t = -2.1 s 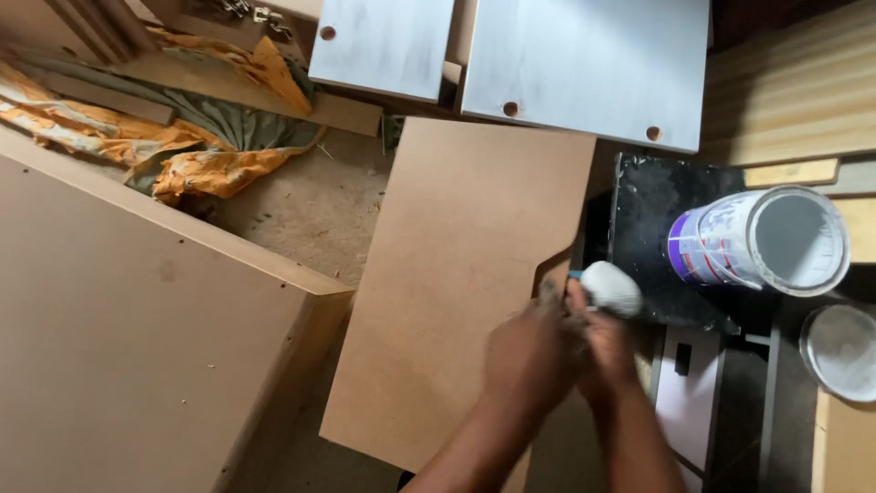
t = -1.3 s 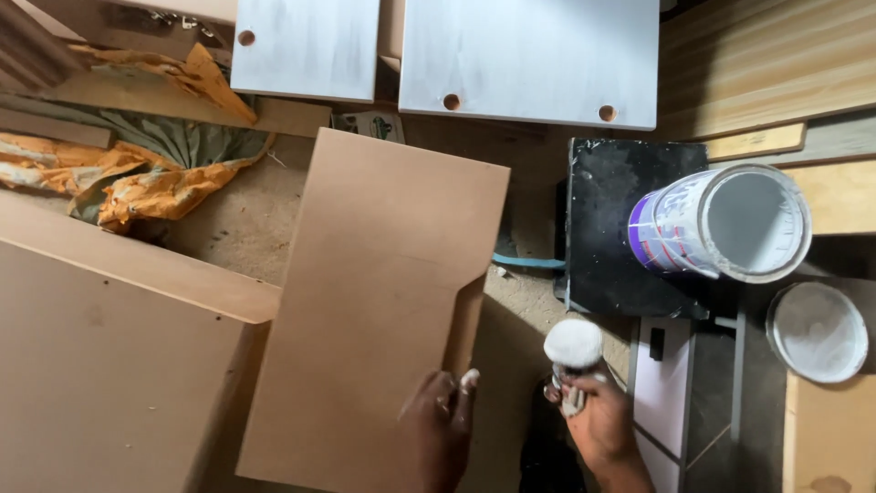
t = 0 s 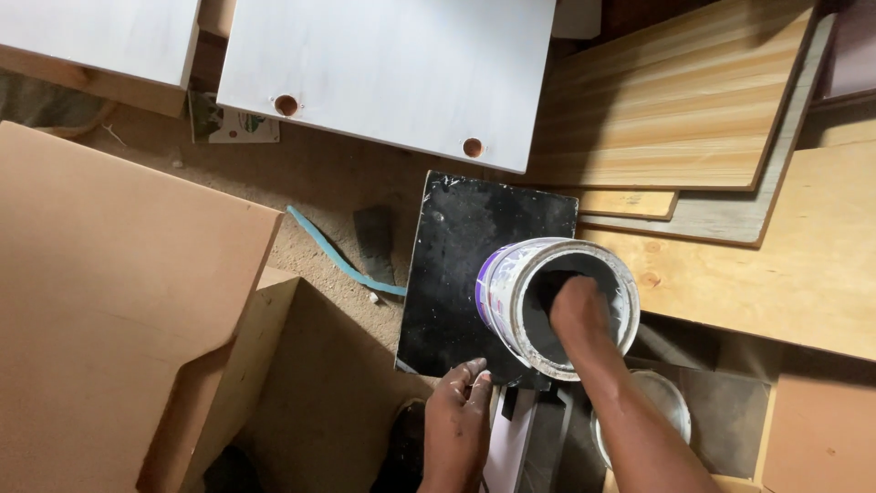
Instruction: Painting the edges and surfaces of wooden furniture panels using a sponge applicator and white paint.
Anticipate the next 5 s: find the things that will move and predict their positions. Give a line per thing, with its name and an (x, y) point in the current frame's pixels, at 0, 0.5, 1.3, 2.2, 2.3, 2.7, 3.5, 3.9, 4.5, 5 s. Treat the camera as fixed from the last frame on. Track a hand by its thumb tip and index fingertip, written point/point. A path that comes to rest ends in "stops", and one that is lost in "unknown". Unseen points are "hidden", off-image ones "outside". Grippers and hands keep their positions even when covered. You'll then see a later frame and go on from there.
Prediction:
white paint-soaked sponge applicator: (555, 307) (542, 314) (481, 362) (235, 356) (232, 369) (222, 360) (233, 357) (281, 331) (203, 423) (228, 359)
left hand: (483, 375)/(486, 361) (518, 390)/(522, 358) (213, 394)/(241, 403) (60, 442)/outside (55, 448)/outside (58, 444)/(52, 479) (61, 446)/outside (57, 437)/(32, 492) (57, 434)/(48, 479) (49, 451)/(45, 480)
right hand: (566, 307)/(573, 313) (561, 303)/(550, 308) (498, 366)/(475, 343) (244, 366)/(243, 359) (241, 396)/(248, 392) (235, 348)/(230, 358) (236, 365)/(240, 367) (294, 325)/(299, 326) (209, 443)/(215, 445) (230, 397)/(231, 400)

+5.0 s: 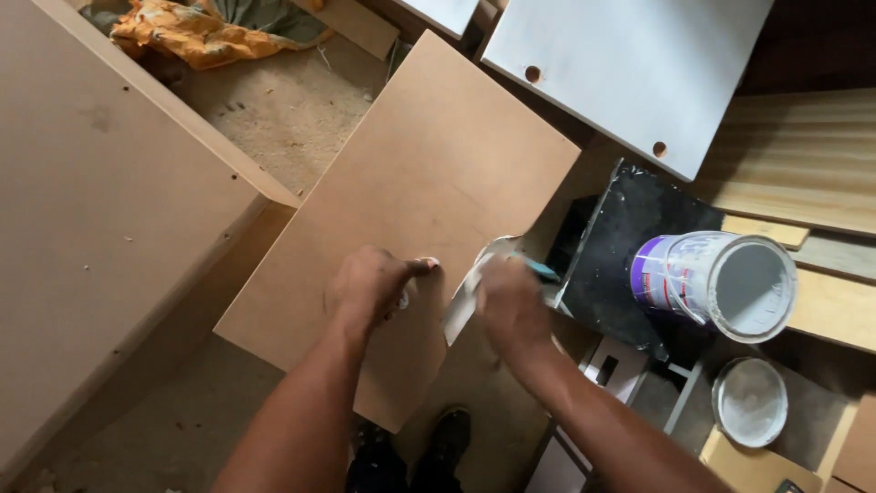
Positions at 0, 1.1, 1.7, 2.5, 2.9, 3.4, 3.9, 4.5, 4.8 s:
white paint-soaked sponge applicator: (495, 256) (497, 260) (471, 288) (441, 344) (442, 328) (451, 317) (455, 314) (533, 248) (490, 264)
left hand: (438, 274)/(408, 297) (440, 265)/(406, 299) (437, 265)/(401, 291) (432, 275)/(405, 288) (430, 269)/(405, 287) (433, 256)/(400, 300) (444, 269)/(404, 292) (443, 265)/(403, 290) (434, 258)/(403, 297)
right hand: (490, 285)/(489, 288) (505, 252)/(508, 257) (476, 303)/(478, 304) (459, 344)/(451, 334) (459, 326)/(454, 317) (457, 331)/(460, 327) (465, 308)/(472, 327) (551, 254)/(545, 255) (491, 270)/(492, 273)

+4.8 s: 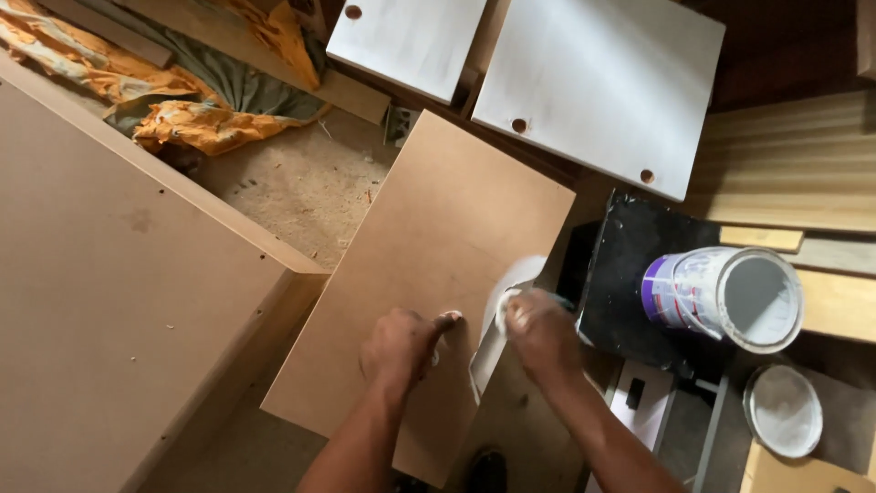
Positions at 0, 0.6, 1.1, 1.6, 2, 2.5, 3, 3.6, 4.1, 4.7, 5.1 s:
white paint-soaked sponge applicator: (508, 308) (519, 297) (513, 300) (519, 447) (474, 393) (480, 387) (511, 324) (472, 396) (644, 330) (699, 309) (730, 298)
left hand: (458, 313)/(434, 353) (462, 315)/(432, 354) (457, 314)/(436, 355) (459, 314)/(432, 350) (458, 312)/(437, 360) (461, 319)/(440, 347) (462, 318)/(436, 352) (452, 293)/(429, 352) (502, 341)/(497, 371) (702, 362)/(687, 360) (720, 374)/(699, 364)
right hand: (510, 314)/(511, 316) (527, 292)/(525, 293) (521, 300)/(522, 307) (534, 450)/(531, 454) (488, 391)/(480, 378) (495, 381)/(479, 365) (513, 343)/(516, 353) (487, 400)/(480, 404) (674, 341)/(656, 338) (738, 308)/(729, 309) (744, 286)/(737, 289)

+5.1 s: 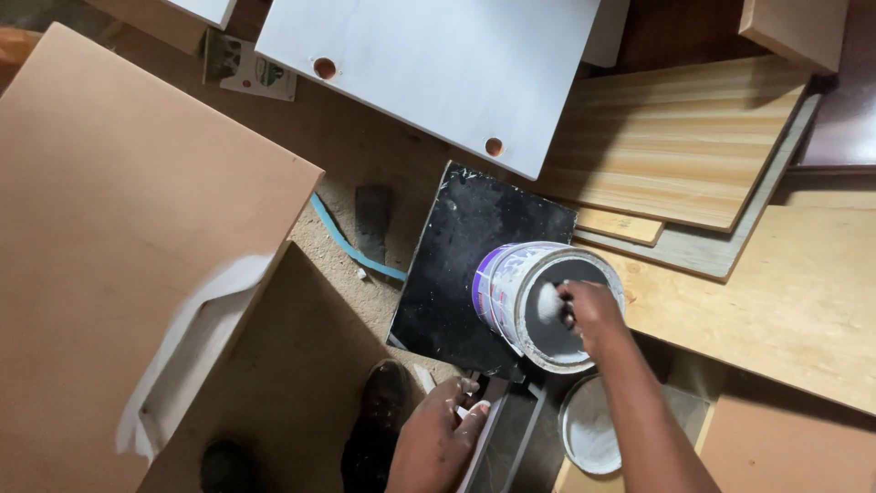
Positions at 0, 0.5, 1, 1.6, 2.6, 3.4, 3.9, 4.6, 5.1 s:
white paint-soaked sponge applicator: (550, 303) (545, 316) (522, 328) (198, 399) (241, 321) (267, 307) (173, 418) (176, 422) (214, 334)
left hand: (485, 410)/(475, 392) (435, 429)/(432, 414) (226, 412)/(248, 402) (109, 376)/(91, 393) (81, 371)/(57, 407) (81, 374)/(55, 409) (82, 379)/(77, 392) (86, 373)/(74, 396) (85, 376)/(61, 404)
right hand: (564, 290)/(559, 292) (560, 307)/(562, 319) (535, 316)/(519, 312) (202, 415)/(212, 414) (240, 324)/(253, 327) (287, 297)/(281, 307) (173, 442)/(177, 451) (189, 416)/(205, 404) (215, 333)/(219, 348)

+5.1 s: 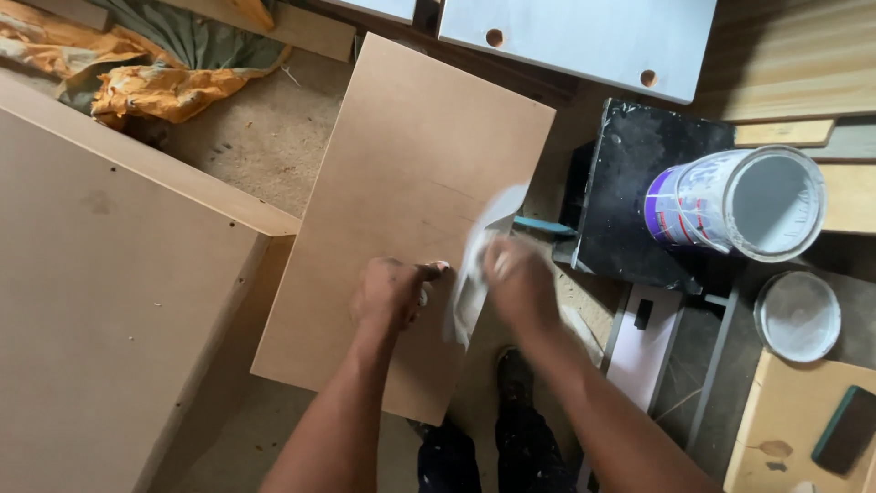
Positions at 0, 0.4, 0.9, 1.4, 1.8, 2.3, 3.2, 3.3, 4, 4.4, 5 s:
white paint-soaked sponge applicator: (485, 252) (493, 255) (524, 226) (550, 158) (478, 316) (494, 244) (463, 344) (457, 314) (487, 287) (477, 292) (470, 333)
left hand: (435, 278)/(424, 297) (437, 276)/(431, 297) (443, 273)/(424, 295) (442, 269)/(424, 295) (438, 247)/(419, 306) (446, 265)/(423, 300) (444, 260)/(421, 295) (442, 258)/(425, 294) (448, 261)/(417, 307) stops
right hand: (488, 250)/(488, 263) (488, 269)/(495, 282) (537, 233)/(536, 223) (572, 152)/(573, 150) (495, 319)/(483, 321) (497, 243)/(501, 237) (474, 334)/(473, 331) (474, 309)/(465, 309) (516, 293)/(520, 284) (503, 190)/(500, 194) (475, 312)/(460, 322)

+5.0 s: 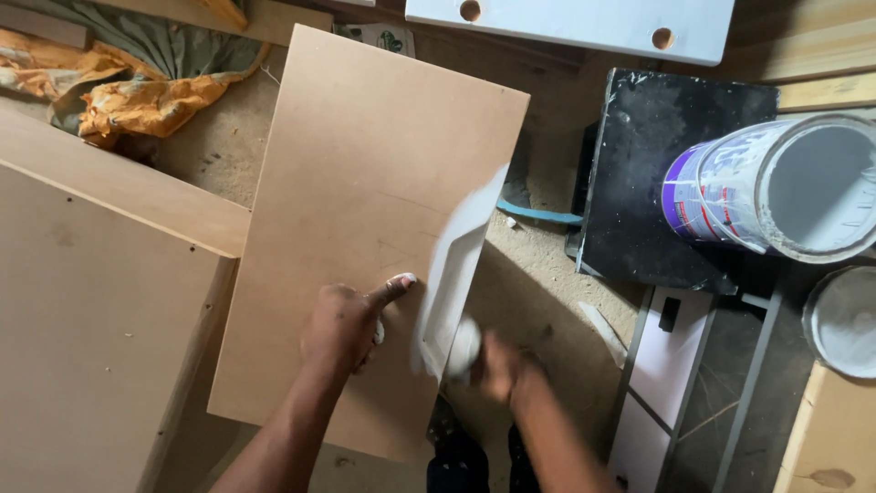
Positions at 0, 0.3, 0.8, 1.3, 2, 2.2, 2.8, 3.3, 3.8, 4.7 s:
white paint-soaked sponge applicator: (464, 348) (515, 199) (462, 277) (447, 366) (422, 353) (439, 256) (466, 219) (438, 269) (479, 411) (776, 315)
brown MDF panel with handle recess: (368, 242) (368, 242) (368, 242) (368, 242) (368, 242) (368, 242) (368, 242) (368, 242) (368, 242) (446, 245)
left hand: (412, 277)/(376, 337) (414, 284)/(375, 342) (413, 286)/(371, 344) (404, 278)/(375, 343) (364, 261)/(378, 311) (378, 265)/(378, 320) (396, 279)/(376, 334) (393, 274)/(382, 326) (352, 277)/(363, 341) (387, 395)/(399, 373)
right hand: (468, 324)/(454, 335) (534, 189)/(522, 195) (461, 288)/(471, 305) (460, 374)/(455, 376) (429, 357)/(431, 358) (450, 269)/(452, 249) (476, 218)/(478, 216) (445, 273)/(448, 265) (486, 403)/(490, 398) (722, 295)/(723, 234)

